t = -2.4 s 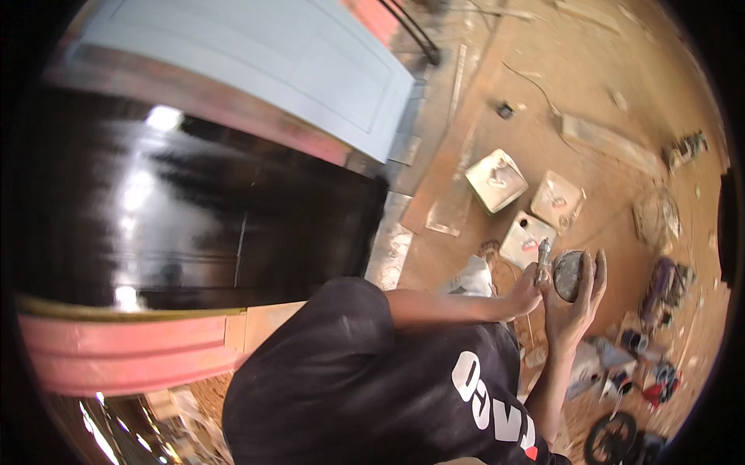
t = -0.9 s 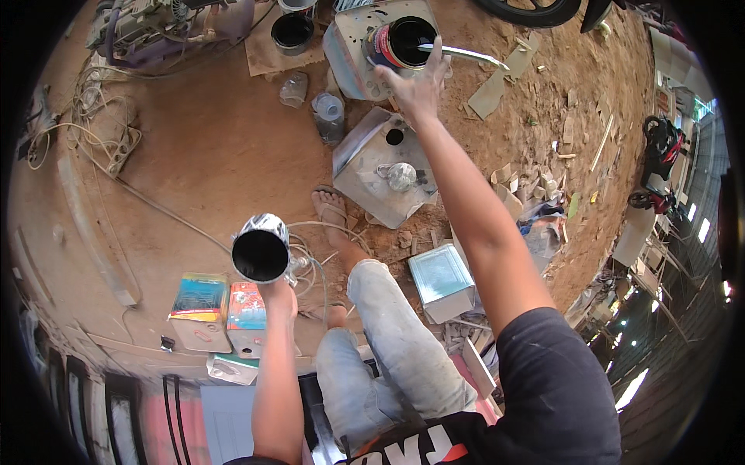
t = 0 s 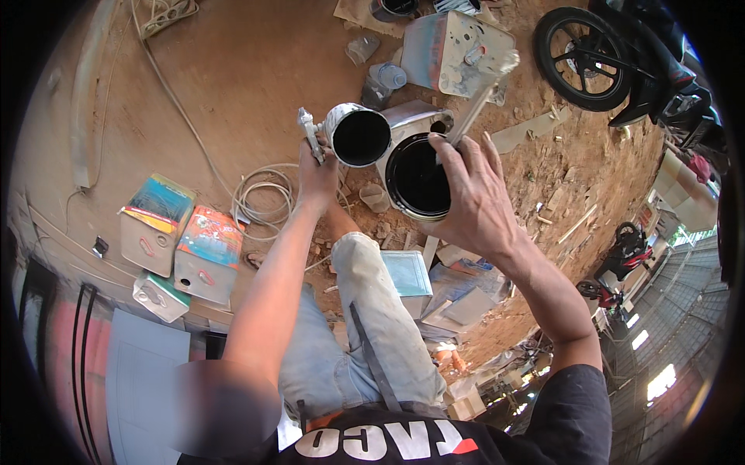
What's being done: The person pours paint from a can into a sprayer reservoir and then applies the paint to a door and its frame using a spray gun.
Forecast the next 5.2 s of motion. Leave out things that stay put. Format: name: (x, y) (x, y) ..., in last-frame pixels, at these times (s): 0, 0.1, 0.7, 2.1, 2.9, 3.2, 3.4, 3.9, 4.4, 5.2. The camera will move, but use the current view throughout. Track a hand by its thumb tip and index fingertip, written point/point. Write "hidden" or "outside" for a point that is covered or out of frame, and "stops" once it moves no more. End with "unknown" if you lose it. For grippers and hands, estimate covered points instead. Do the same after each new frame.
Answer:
metal spray gun with paint cup: (340, 131) (350, 138) (370, 152) (342, 147) (296, 216) (230, 374) (228, 384) (199, 444) outside outside
can of black paint with stir stick: (421, 176) (418, 187) (421, 206) (494, 67) (474, 64) (474, 64) hidden hidden hidden hidden
round metal sprayer cup lid: (424, 159) (424, 159) (424, 159) (424, 159) (424, 159) (280, 276) (225, 349) (159, 406) outside outside
thin greenish air hose: (265, 195) (264, 204) (262, 207) (284, 186) (228, 234) (205, 338) (229, 381) hidden hidden hidden
left hand: (334, 150)/(325, 139) (339, 154)/(331, 144) (352, 170)/(342, 157) (345, 158)/(333, 145) (294, 225)/(281, 203) (258, 351)/(242, 339) (246, 396)/(234, 377) (212, 447)/(207, 437) outside outside
right hand: (427, 213)/(439, 135) (423, 222)/(433, 143) (420, 242)/(446, 170) (477, 67)/(532, 73) (363, 189)/(392, 144) (246, 410)/(205, 413) (239, 450)/(211, 453) (228, 448)/(202, 438) outside outside

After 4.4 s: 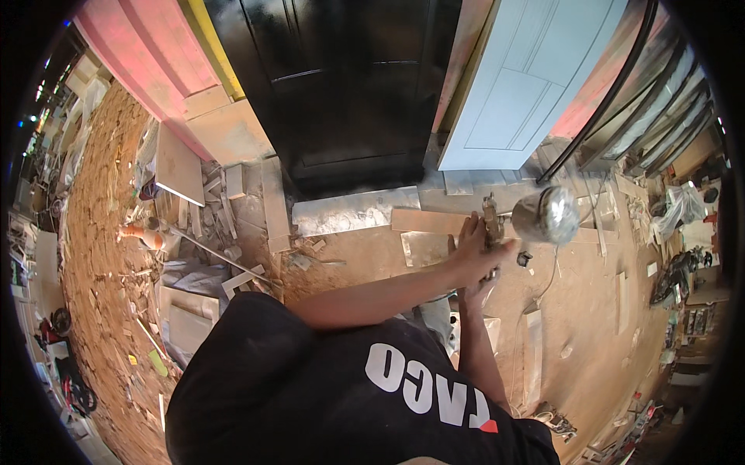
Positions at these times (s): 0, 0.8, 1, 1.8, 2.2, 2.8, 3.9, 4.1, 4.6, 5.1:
metal spray gun with paint cup: (512, 221) (499, 136) (501, 120) (448, 105) (426, 166) (409, 191) outside outside hidden hidden
round metal sprayer cup lid: (560, 215) (566, 76) (564, 74) (495, 90) (461, 163) (433, 187) outside hidden hidden hidden
thin greenish air hose: hidden hidden (402, 243) (340, 210) (335, 219) (335, 237) (321, 118) (346, 73) outside outside
left hand: (506, 246)/(479, 220) (462, 202)/(474, 205) (465, 191)/(476, 194) (267, 258)/(265, 258) (259, 253)/(256, 251) (267, 254)/(264, 255) (226, 153)/(229, 152) (224, 136)/(229, 135) (219, 72)/(227, 79) (237, 11)/(245, 23)
right hand: (470, 253)/(481, 238) (483, 170)/(470, 162) (480, 150)/(473, 145) (426, 114)/(429, 119) (408, 171)/(408, 176) (398, 195)/(398, 203) outside outside unknown

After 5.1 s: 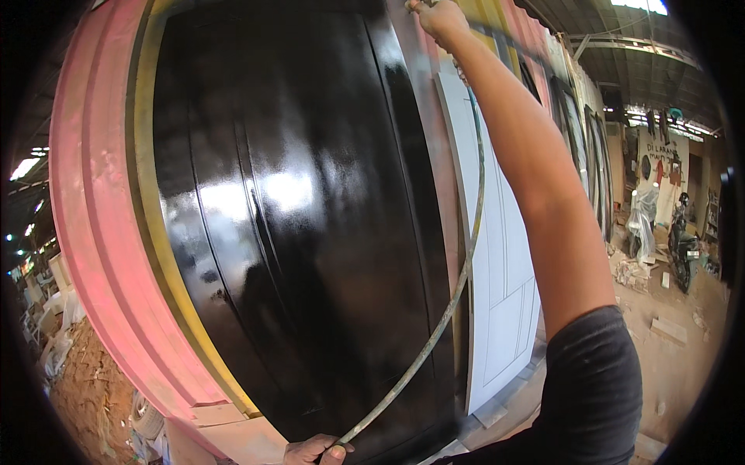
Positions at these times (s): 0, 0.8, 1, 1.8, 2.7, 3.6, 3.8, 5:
metal spray gun with paint cup: (419, 3) (426, 50) (427, 64) (473, 327) (465, 428) (455, 446) (456, 435) (453, 166)
round metal sprayer cup lid: hidden hidden hidden (475, 277) (472, 405) (462, 426) (464, 414) hidden
thin greenish air hose: (454, 302) (442, 326) (443, 394) outside outside outside outside outside
left hand: (344, 446)/(352, 451) (342, 456)/(351, 462) outside outside outside outside outside outside
right hand: outside/(428, 7) (392, 15)/(414, 22) (409, 73)/(433, 82) (462, 351)/(473, 354) (456, 442)/(462, 444) (447, 458)/(452, 461) (445, 448)/(451, 451) (437, 196)/(457, 201)

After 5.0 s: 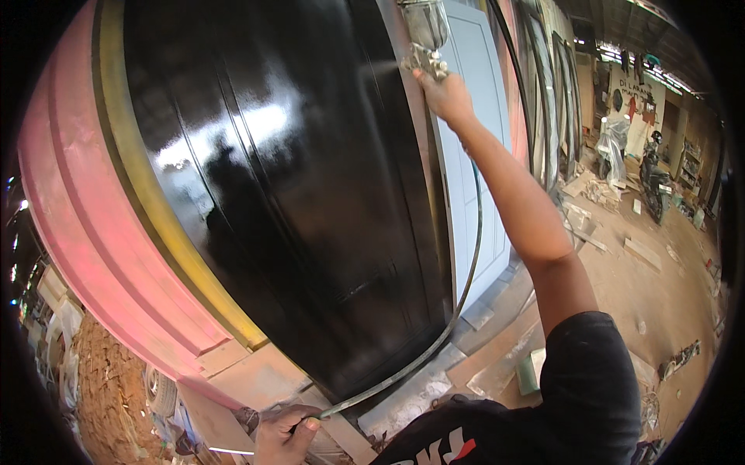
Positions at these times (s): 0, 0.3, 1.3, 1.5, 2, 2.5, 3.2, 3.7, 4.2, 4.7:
metal spray gun with paint cup: (425, 49) outside hidden hidden (404, 17) (445, 197) (453, 317) (451, 348) (448, 353) (444, 313)
round metal sprayer cup lid: hidden hidden hidden hidden hidden hidden (455, 288) (453, 327) (448, 332) (447, 284)
thin greenish air hose: (454, 319) (465, 246) (432, 78) (441, 99) (429, 281) (433, 391) (439, 418) (439, 429) (439, 428) (432, 415)
left hand: (316, 419)/(323, 417) (327, 381)/(337, 377) (381, 229)/(385, 244) (368, 256)/(375, 269) (311, 401)/(320, 405) (328, 458)/(328, 455) outside outside outside outside
right hand: (413, 72)/(430, 80) outside outside outside (390, 30)/(414, 52) (436, 220)/(448, 227) (446, 332)/(452, 333) (445, 361)/(451, 363) (443, 364)/(448, 367) (437, 329)/(444, 330)

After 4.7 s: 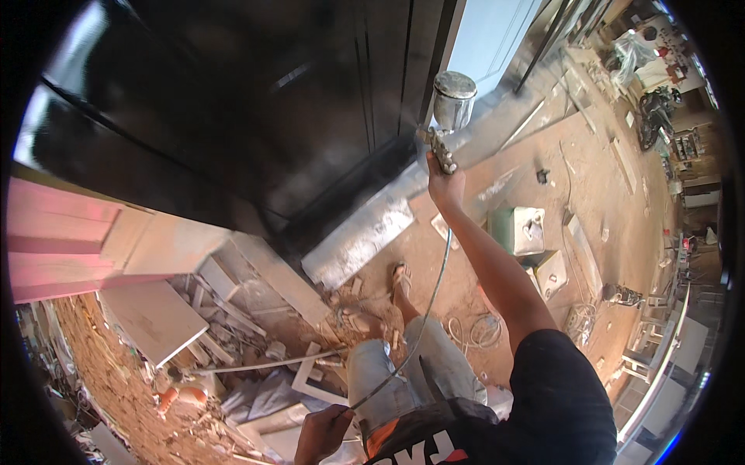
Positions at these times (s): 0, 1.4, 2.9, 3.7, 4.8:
metal spray gun with paint cup: (442, 130) hidden hidden outside (425, 183)
round metal sprayer cup lid: (455, 85) hidden hidden hidden (427, 154)
thin greenish air hose: (424, 323) hidden hidden (472, 259) (408, 294)

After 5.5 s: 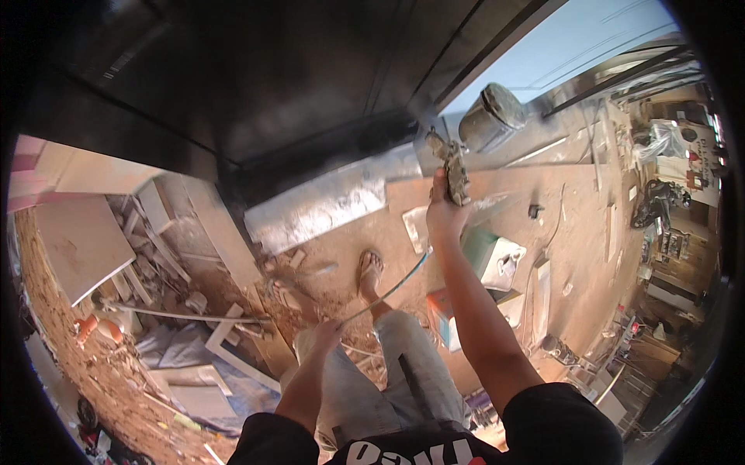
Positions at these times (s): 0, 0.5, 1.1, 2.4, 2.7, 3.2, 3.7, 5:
metal spray gun with paint cup: (461, 146) hidden hidden hidden hidden hidden hidden (398, 177)
round metal sprayer cup lid: (504, 106) hidden hidden hidden hidden hidden hidden (412, 144)
thin greenish air hose: (393, 288) (433, 406) hidden hidden hidden hidden hidden (374, 335)
left hand: (346, 328)/(339, 326) (251, 395)/(248, 391) unknown

